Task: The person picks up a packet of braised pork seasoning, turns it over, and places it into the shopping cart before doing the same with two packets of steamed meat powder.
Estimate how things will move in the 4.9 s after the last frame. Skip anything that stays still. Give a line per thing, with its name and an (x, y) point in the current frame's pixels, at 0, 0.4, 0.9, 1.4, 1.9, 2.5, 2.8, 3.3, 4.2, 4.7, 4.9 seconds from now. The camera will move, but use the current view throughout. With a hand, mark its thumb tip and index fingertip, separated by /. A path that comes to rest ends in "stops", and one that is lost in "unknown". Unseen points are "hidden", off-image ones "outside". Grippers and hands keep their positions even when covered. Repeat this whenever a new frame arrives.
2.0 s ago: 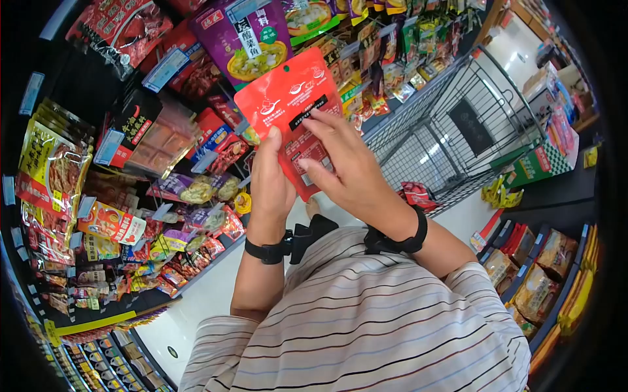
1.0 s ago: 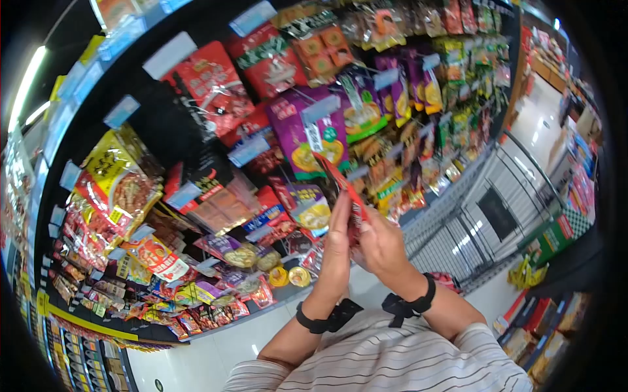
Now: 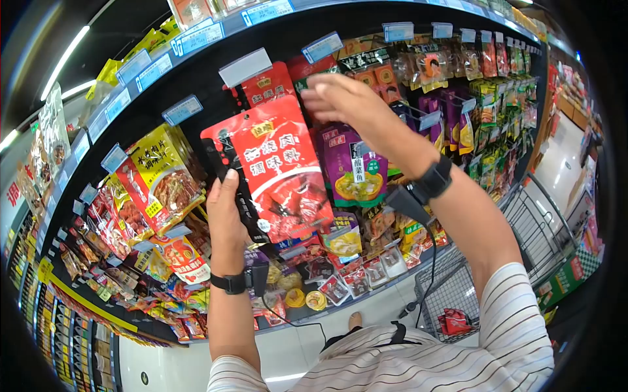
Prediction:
red braised pork seasoning packet: (270, 171) (256, 154) (270, 126) (270, 120) (270, 121) (268, 113) (269, 110) (274, 116) stops
left hand: (232, 172)/(241, 162) (221, 152)/(229, 144) (235, 120)/(246, 115) (235, 116)/(243, 111) (239, 115)/(245, 112) (242, 108)/(233, 113) (244, 112)/(247, 117) (357, 227)/(354, 219) (392, 286)/(391, 291) (387, 285)/(387, 289) (386, 287)/(385, 291)
right hand: (321, 84)/(309, 83) (276, 43)/(270, 52) (274, 35)/(266, 40) (276, 42)/(267, 43) (290, 58)/(281, 57) (400, 188)/(388, 185) (434, 231)/(424, 228) (477, 285)/(471, 286) (443, 326)/(446, 325) (440, 334)/(445, 334) (441, 333)/(443, 333)

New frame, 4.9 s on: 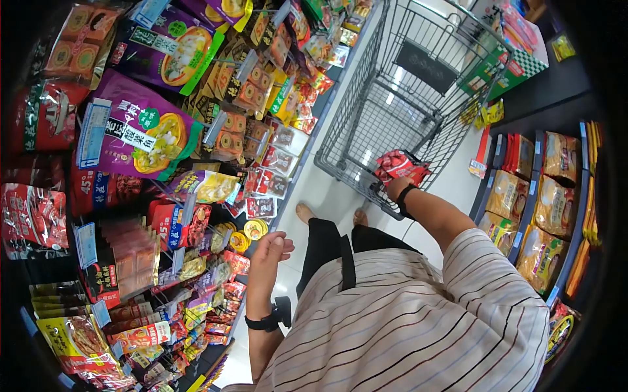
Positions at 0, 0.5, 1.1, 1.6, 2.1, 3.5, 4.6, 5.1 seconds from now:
red braised pork seasoning packet: (399, 168) (399, 166) (396, 166) (394, 166) (353, 215) (209, 245) (206, 292) (216, 283)
left hand: (278, 238)/(285, 235) (281, 245)/(288, 241) (280, 254)/(287, 249) (301, 235)/(308, 230) (362, 226)/(324, 193) (202, 281)/(205, 252) (175, 307)/(182, 277) (179, 300)/(190, 267)
right hand: (391, 193)/(394, 189) (385, 191)/(397, 183) (401, 155)/(401, 153) (401, 139)/(393, 139) (383, 158)/(359, 146) (261, 233)/(245, 230) (247, 258)/(234, 222) (244, 250)/(238, 247)

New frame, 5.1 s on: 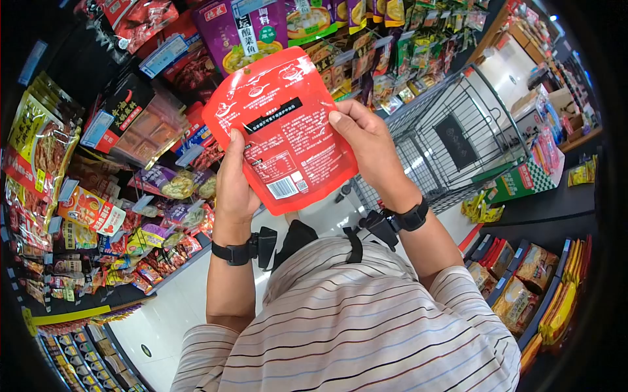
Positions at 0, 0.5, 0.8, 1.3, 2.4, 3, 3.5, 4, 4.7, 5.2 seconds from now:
red braised pork seasoning packet: (283, 132) (283, 129) (283, 125) (279, 122) (289, 88) (205, 97) (114, 75) (113, 31) (118, 22) (128, 12)
left hand: (230, 130)/(262, 116) (231, 130)/(262, 113) (230, 132)/(261, 115) (234, 135)/(256, 118) (304, 138)/(286, 100) (139, 102)/(158, 82) (59, 96)/(73, 78) (64, 48)/(79, 35) (71, 36)/(83, 25) (91, 26)/(100, 23)
right hand: (335, 113)/(324, 115) (338, 113)/(327, 114) (338, 109)/(328, 109) (331, 102)/(320, 104) (305, 79)/(287, 87) (210, 28)/(189, 50) unknown

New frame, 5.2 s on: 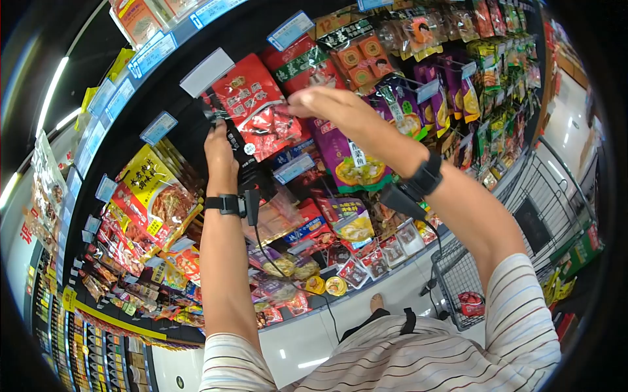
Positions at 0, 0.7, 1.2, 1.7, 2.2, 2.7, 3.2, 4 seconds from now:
left hand: (221, 118)/(228, 117) (252, 175)/(252, 165) (377, 245)/(381, 239) (420, 258)/(422, 261) (416, 263)/(417, 266) (414, 261)/(415, 266) (403, 265)/(404, 269) (406, 269)/(407, 272)
right hand: (307, 96)/(292, 105) (433, 174)/(414, 177) (478, 212)/(461, 218) (518, 249)/(506, 250) (506, 278)/(501, 283) (472, 308)/(474, 307) (460, 310)/(461, 308) (460, 311)/(460, 312)

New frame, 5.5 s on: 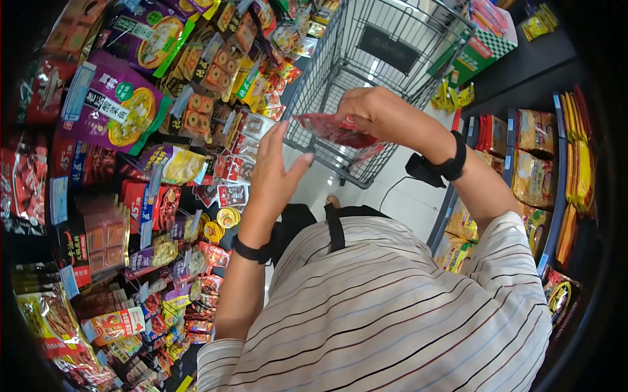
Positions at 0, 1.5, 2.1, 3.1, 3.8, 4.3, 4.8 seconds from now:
red braised pork seasoning packet: (336, 129) (290, 154) (293, 128) (266, 137) (247, 156) (238, 165) (204, 192)
left hand: (306, 156)/(285, 122) (246, 171)/(257, 157) (258, 171)/(254, 157) (267, 177)/(244, 158) (251, 188)/(233, 169) (249, 194)/(232, 171) (204, 207)/(219, 191)
right hand: (354, 121)/(343, 118) (308, 135)/(298, 141) (308, 115)/(298, 121) (270, 136)/(267, 138) (248, 159)/(248, 162) (241, 175)/(242, 173) (238, 221)/(218, 197)

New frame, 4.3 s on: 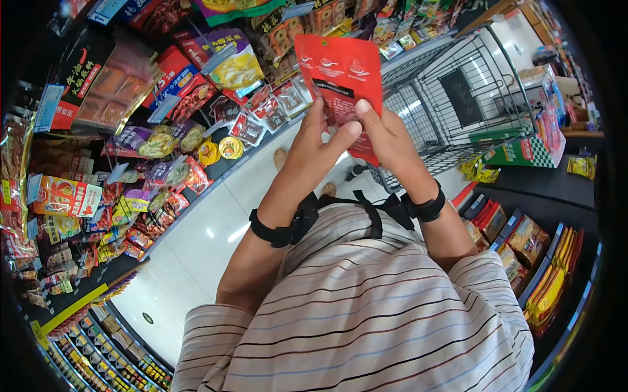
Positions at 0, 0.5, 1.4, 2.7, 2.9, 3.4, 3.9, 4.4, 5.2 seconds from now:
red braised pork seasoning packet: (341, 96) (292, 96) (310, 109) (307, 96) (307, 93) (302, 71) (284, 66) (298, 60) (301, 7)
left hand: (356, 126)/(330, 97) (292, 108)/(308, 105) (268, 113)/(290, 107) (303, 112)/(287, 96) (303, 103)/(312, 106) (265, 80)/(277, 78) (230, 68)/(253, 57) (296, 64)/(301, 58) (227, 52)/(222, 20)
right hand: (361, 104)/(346, 104) (321, 144)/(316, 108) (352, 103)/(337, 104) (323, 120)/(321, 116) (313, 138)/(311, 125) (334, 108)/(329, 98) (353, 71)/(351, 52) (305, 131)/(309, 49) outside

